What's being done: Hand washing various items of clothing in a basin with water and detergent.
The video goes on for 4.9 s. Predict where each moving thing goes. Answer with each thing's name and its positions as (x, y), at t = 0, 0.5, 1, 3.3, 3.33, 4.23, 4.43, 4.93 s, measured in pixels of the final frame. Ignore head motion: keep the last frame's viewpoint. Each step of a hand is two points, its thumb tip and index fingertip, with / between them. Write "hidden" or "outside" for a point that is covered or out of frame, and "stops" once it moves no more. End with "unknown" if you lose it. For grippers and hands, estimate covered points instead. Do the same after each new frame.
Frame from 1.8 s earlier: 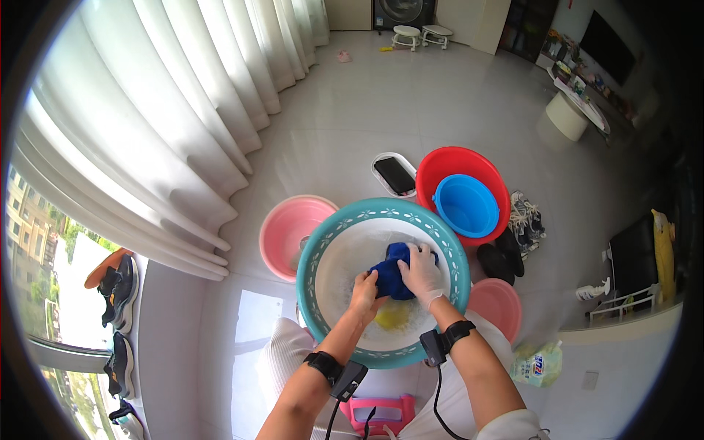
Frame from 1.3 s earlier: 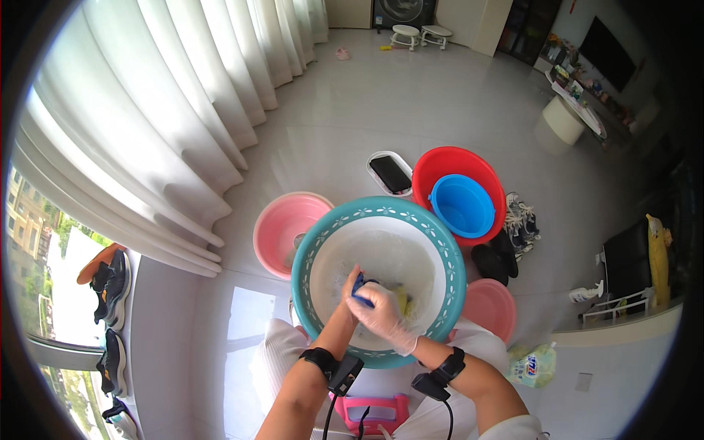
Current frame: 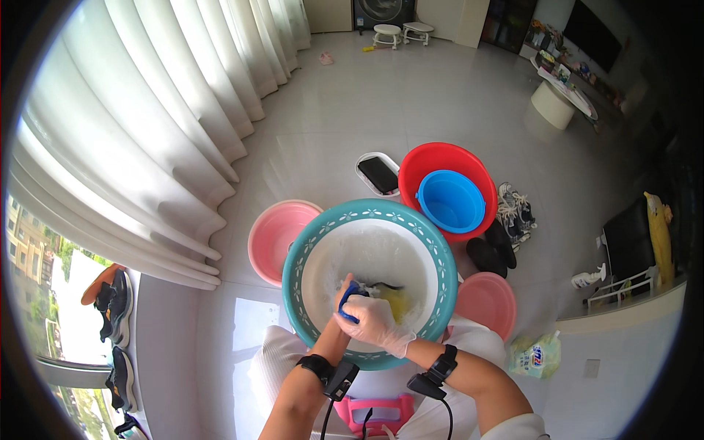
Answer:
blue and black garment: (351, 298) (365, 283) (345, 289) (347, 299) (348, 299) (380, 308) stops
left hand: (345, 275)/(359, 277) (347, 270)/(356, 270) (337, 270)/(352, 272) (333, 277)/(349, 280) (334, 278)/(350, 281) (382, 299)/(385, 279) (374, 306)/(371, 268) (372, 295)/(378, 278)
right hand: (341, 310)/(351, 311) (377, 264)/(384, 263) (345, 296)/(351, 294) (338, 311)/(345, 308) (337, 317)/(345, 313) (386, 306)/(377, 282) (397, 300)/(387, 282) (388, 297)/(375, 273)

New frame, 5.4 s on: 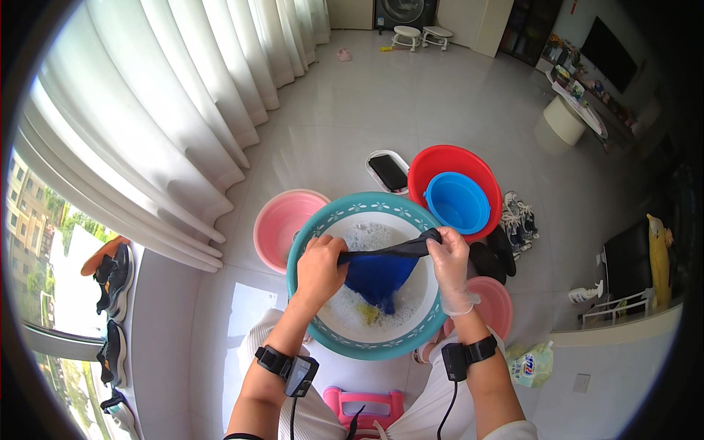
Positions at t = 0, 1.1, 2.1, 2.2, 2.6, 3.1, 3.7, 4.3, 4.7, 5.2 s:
blue and black garment: (381, 273) (365, 270) (378, 264) (378, 265) (382, 265) (385, 277) (385, 277) (380, 336) (383, 327) (378, 327)
teal and white wash basin: (371, 275) (371, 275) (371, 275) (371, 275) (371, 275) (371, 275) (366, 283) (360, 333) (360, 344) (360, 344)
left hand: (345, 262)/(344, 249) (340, 236)/(368, 246) (363, 261)/(358, 254) (363, 262)/(357, 257) (354, 258)/(349, 253) (336, 271)/(342, 262) (323, 292)/(329, 283) (356, 330)/(353, 326) (359, 330)/(350, 320) (375, 336)/(372, 333)
right hand: (428, 240)/(429, 233) (388, 280)/(387, 273) (402, 261)/(404, 260) (403, 261)/(404, 260) (408, 273)/(410, 259) (381, 341)/(372, 340) (372, 328)/(366, 315) (379, 399)/(381, 400) (438, 363)/(438, 355) (385, 318)/(396, 299)

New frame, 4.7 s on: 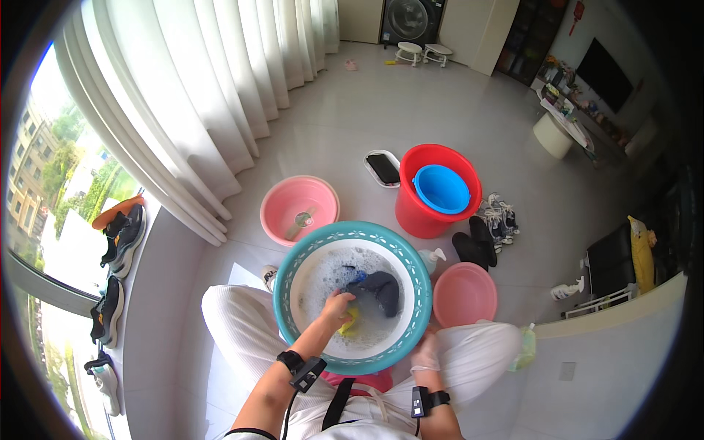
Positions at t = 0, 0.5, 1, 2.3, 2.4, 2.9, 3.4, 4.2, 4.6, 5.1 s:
blue and black garment: (373, 288) (368, 289) (354, 315) (366, 301) (362, 304) (365, 304) (367, 307) (364, 309) (363, 307) (352, 299)
left hand: (351, 293)/(343, 287) (365, 302)/(362, 300) (346, 284)/(358, 291) (344, 281)/(347, 282) (337, 282)/(341, 285) (340, 282)/(343, 287) (343, 287)/(346, 290) (338, 292)/(341, 294) (338, 288)/(346, 290) (337, 288)/(339, 288)
right hand: (422, 328)/(422, 322) (375, 284)/(385, 269) (342, 313)/(345, 310) (313, 408)/(292, 405) outside outside outside (285, 393)/(284, 385) (327, 373)/(318, 360) (360, 307)/(371, 281)

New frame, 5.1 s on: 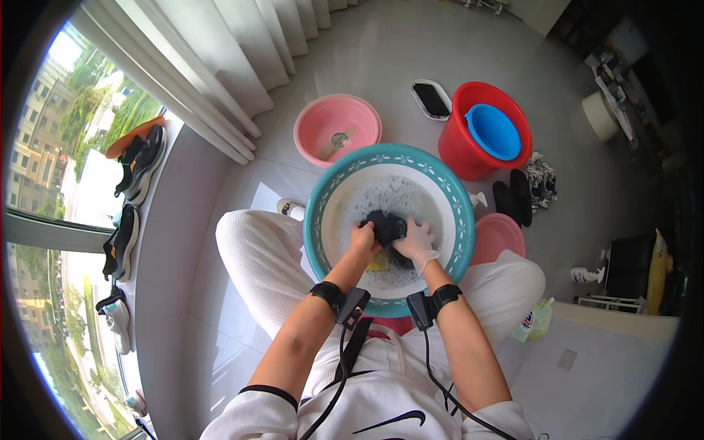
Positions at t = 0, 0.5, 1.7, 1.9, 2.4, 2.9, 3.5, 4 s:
blue and black garment: (387, 231) (392, 231) (395, 252) (394, 240) (382, 248) (392, 254) (365, 259) (391, 247)
left hand: (372, 216)/(373, 217) (373, 217)/(387, 217) (391, 226)/(403, 231) (381, 228)/(392, 230) (376, 228)/(386, 233) (377, 232)/(387, 240) (367, 227)/(379, 231) (381, 235)/(391, 241)
right hand: (393, 241)/(408, 214) (359, 245)/(368, 247) (390, 220)/(398, 228) (402, 221)/(411, 216) (360, 260)/(369, 261) (405, 230)/(419, 215) (362, 253)/(370, 254) (397, 237)/(411, 227)

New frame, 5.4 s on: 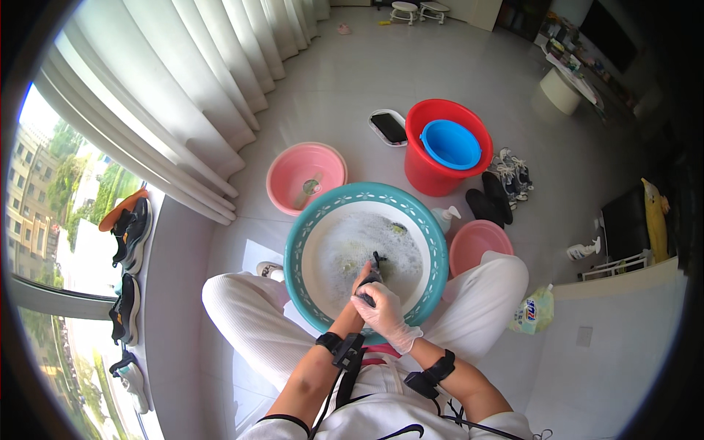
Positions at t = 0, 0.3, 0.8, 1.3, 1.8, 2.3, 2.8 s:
blue and black garment: (371, 284) (389, 281) (366, 280) (386, 285) (372, 269) (366, 274) (369, 261)
left hand: (359, 262)/(373, 264) (379, 259)/(390, 264) (356, 264)/(368, 265) (375, 265)/(385, 266) (335, 271)/(337, 243) (363, 277)/(373, 249) (343, 268)/(332, 240)
right hand: (355, 295)/(362, 290) (392, 249)/(395, 249) (354, 290)/(362, 288) (391, 254)/(394, 256) (421, 278)/(413, 267) (373, 278)/(366, 267) (393, 240)/(396, 236)

